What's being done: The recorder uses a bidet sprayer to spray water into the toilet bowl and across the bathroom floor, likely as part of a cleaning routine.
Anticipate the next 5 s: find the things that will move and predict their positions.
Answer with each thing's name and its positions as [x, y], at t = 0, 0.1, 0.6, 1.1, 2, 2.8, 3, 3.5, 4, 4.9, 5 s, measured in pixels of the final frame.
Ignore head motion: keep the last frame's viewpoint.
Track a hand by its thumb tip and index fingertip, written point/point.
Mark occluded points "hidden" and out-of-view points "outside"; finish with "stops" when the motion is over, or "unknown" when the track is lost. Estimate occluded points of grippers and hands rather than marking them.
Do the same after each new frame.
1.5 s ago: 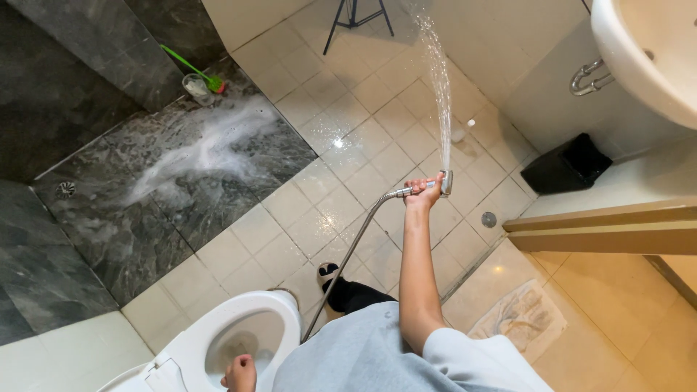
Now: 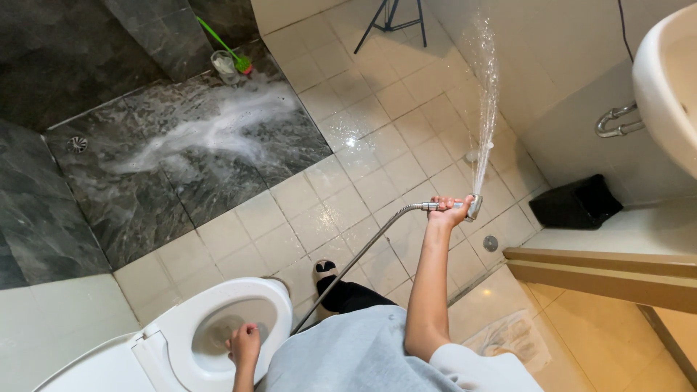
chrome bidet sprayer with hose: [458, 205] [456, 210] [449, 236] [437, 232] [430, 216] [419, 226] [417, 231] [418, 204] [425, 175] [420, 170] [420, 172]
left hand: [256, 328]/[256, 325] [256, 330]/[256, 327] [256, 337]/[255, 334] [256, 335]/[255, 333] [259, 337]/[259, 334] [261, 359]/[261, 355] [256, 366]/[257, 365] [265, 358]/[266, 356] [282, 316]/[281, 312] [256, 305]/[257, 304] [254, 305]/[255, 304]
right hand: [477, 197]/[458, 204] [475, 203]/[457, 209] [461, 227]/[447, 233] [444, 222]/[436, 231] [433, 204]/[427, 215] [424, 214]/[417, 227] [420, 218]/[416, 231] [421, 191]/[416, 204] [430, 161]/[424, 173] [424, 159]/[419, 169] [422, 161]/[418, 170]

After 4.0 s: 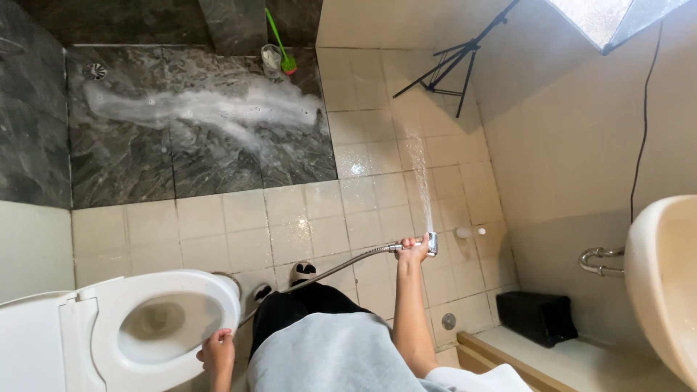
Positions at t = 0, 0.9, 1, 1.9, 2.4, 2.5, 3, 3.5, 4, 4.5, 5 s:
chrome bidet sprayer with hose: [420, 244] [419, 240] [418, 241] [411, 229] [405, 220] [404, 219] [388, 215] [333, 219] [285, 224] [306, 210] [335, 212]
left hand: [228, 332]/[228, 328] [205, 312]/[206, 311] [204, 311]/[205, 310] [208, 328]/[207, 325] [209, 337]/[210, 335] [209, 338]/[210, 336] [208, 344]/[207, 342] [211, 342]/[213, 339] [217, 347]/[218, 345] [198, 356]/[197, 352] outside
right hand: [430, 233]/[421, 242] [426, 231]/[418, 239] [424, 232]/[417, 239] [413, 220]/[408, 228] [406, 210]/[402, 218] [405, 209]/[401, 217] [385, 207]/[384, 213] [324, 215]/[328, 219] [276, 225]/[277, 227] [295, 206]/[300, 211] [328, 204]/[331, 215]

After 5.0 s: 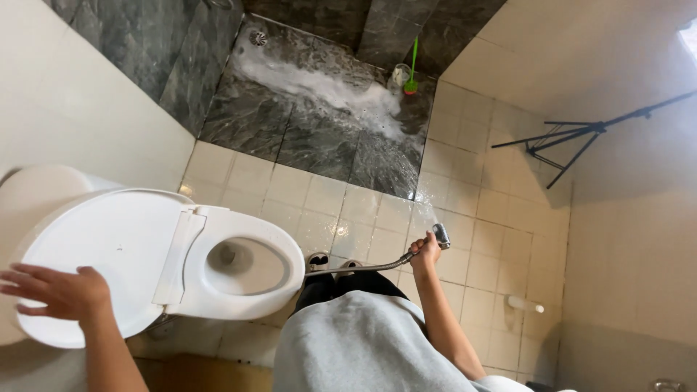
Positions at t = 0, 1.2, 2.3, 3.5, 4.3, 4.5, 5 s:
chrome bidet sprayer with hose: [432, 240] [446, 256] [420, 229] [420, 232] [381, 201] [378, 187] [373, 196]
left hand: [76, 269]/[14, 270] [76, 258]/[26, 253] [79, 256]/[17, 248] [86, 255]/[31, 249] [86, 255]/[32, 248] [88, 255]/[35, 248] [90, 249]/[36, 242]
right hand: [429, 230]/[427, 241] [443, 245]/[443, 253] [414, 220]/[414, 227] [414, 222]/[414, 229] [368, 201]/[375, 206] [362, 185]/[367, 190] [358, 193]/[362, 197]

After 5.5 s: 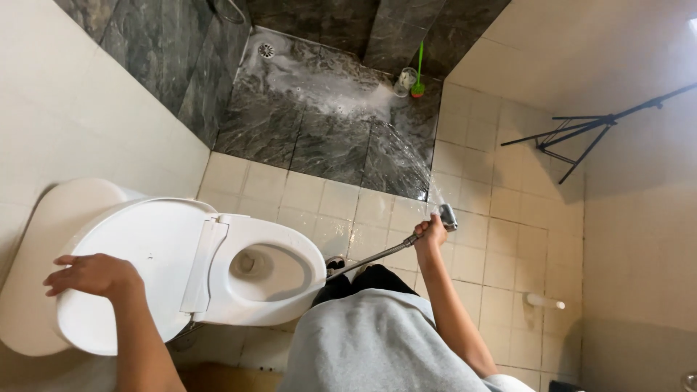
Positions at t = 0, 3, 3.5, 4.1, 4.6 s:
chrome bidet sprayer with hose: [439, 222] [474, 232] [474, 230] [469, 227] [464, 221]
right hand: [434, 212]/[433, 220] [475, 221]/[471, 228] [475, 219]/[471, 226] [470, 216]/[466, 223] [466, 210]/[463, 218]

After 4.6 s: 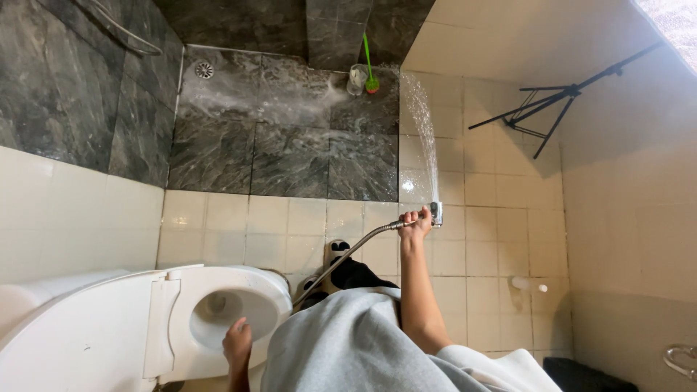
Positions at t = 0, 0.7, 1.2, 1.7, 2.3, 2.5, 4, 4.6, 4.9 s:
chrome bidet sprayer with hose: [425, 218] [402, 206] [363, 198] [332, 192] [352, 194] [334, 205] [311, 220] [303, 215] [304, 221]
left hand: [244, 324]/[240, 317] [257, 330]/[258, 327] [273, 345]/[272, 340] [304, 363]/[301, 359] [288, 348]/[289, 345] [288, 296]/[281, 287] [314, 230]/[311, 229] [306, 224]/[305, 224] [311, 229]/[304, 226]
right hand: [426, 205]/[423, 214] [398, 198]/[399, 206] [356, 190]/[355, 193] [325, 190]/[323, 190] [345, 189]/[345, 187] [326, 208]/[328, 202] [343, 153]/[307, 159] [326, 152]/[307, 157] [329, 155]/[312, 160]

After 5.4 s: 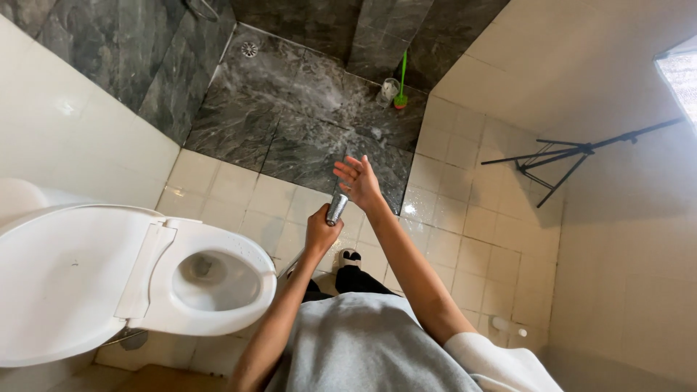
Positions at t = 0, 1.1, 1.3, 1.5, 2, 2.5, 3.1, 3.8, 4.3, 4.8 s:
chrome bidet sprayer with hose: [335, 211] [325, 204] [325, 205] [324, 209] [336, 218] [344, 222] [339, 220] [348, 221] [386, 231] [397, 241]
left hand: [338, 217]/[334, 216] [329, 207]/[326, 210] [328, 209]/[325, 213] [327, 214]/[324, 216] [340, 220]/[334, 224] [349, 226]/[342, 227] [343, 224]/[338, 223] [348, 229]/[343, 223] [340, 264]/[338, 239] [313, 265]/[312, 249]
right hand: [364, 156]/[345, 157] [383, 170]/[370, 167] [381, 173]/[367, 170] [380, 175]/[366, 173] [379, 199]/[368, 198] [369, 214]/[358, 213] [342, 237]/[334, 220] [348, 229]/[341, 219] [378, 229]/[376, 233] [386, 238]/[387, 241]

